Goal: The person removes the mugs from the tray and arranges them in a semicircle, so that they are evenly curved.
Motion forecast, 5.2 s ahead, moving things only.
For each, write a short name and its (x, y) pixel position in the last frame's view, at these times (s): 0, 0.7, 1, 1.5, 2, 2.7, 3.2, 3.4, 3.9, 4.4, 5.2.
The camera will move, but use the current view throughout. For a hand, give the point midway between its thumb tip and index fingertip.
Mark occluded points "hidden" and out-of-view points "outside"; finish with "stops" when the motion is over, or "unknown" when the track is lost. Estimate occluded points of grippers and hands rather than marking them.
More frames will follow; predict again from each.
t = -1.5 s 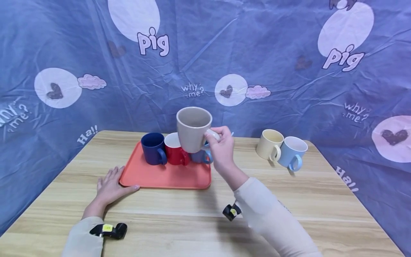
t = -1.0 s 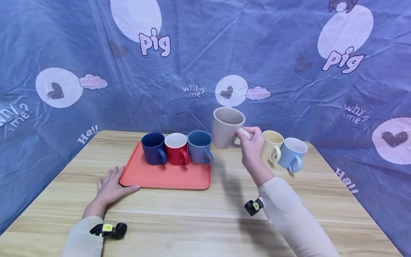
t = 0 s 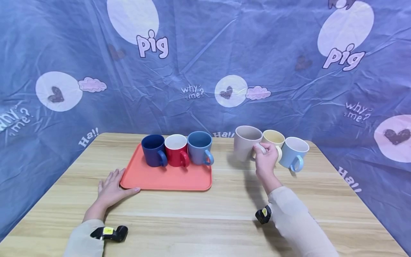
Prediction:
right hand: (262, 146) (262, 151) (262, 150) (262, 148) (263, 149) (264, 150) (265, 150) (264, 150) (258, 141) (231, 144) (210, 153)

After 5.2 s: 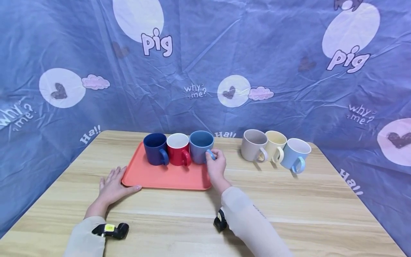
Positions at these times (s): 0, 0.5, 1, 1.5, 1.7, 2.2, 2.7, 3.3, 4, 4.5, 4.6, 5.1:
slate blue mug: (201, 147) (202, 147) (202, 147) (202, 149) (201, 150) (204, 144) (220, 141) (233, 150) (237, 155) stops
right hand: (212, 153) (211, 153) (212, 153) (213, 153) (213, 154) (217, 149) (235, 147) (249, 154) (253, 160) stops

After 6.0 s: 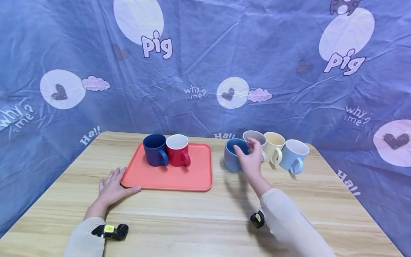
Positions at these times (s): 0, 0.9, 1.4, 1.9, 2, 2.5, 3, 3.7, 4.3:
red mug with white interior: (178, 150) (178, 150) (178, 150) (180, 153) (180, 154) (184, 159) (184, 163) (186, 150) (209, 136)
right hand: (246, 143) (195, 150) (187, 155) (188, 157) (189, 158) (195, 162) (196, 165) (200, 154) (225, 138)

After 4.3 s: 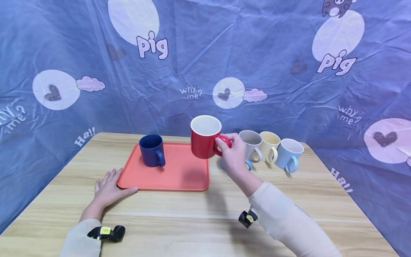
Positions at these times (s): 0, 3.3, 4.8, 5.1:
red mug with white interior: (205, 136) (320, 171) (311, 169) (311, 168)
right hand: (222, 138) (340, 175) (323, 174) (321, 173)

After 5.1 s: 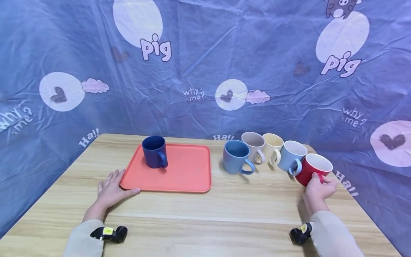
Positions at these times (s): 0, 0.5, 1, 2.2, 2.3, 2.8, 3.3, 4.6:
right hand: (325, 176) (325, 176) (323, 175) (323, 142) (315, 137) (262, 123) (223, 126) (168, 152)

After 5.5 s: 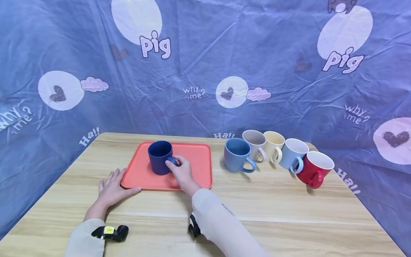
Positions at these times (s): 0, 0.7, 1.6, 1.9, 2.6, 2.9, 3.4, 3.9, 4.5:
navy blue mug: (161, 158) (169, 162) (185, 154) (198, 152) (220, 165) (223, 171) (228, 176) (231, 178) (234, 176)
right hand: (171, 160) (181, 163) (200, 155) (214, 153) (237, 168) (242, 174) (246, 179) (249, 180) (252, 180)

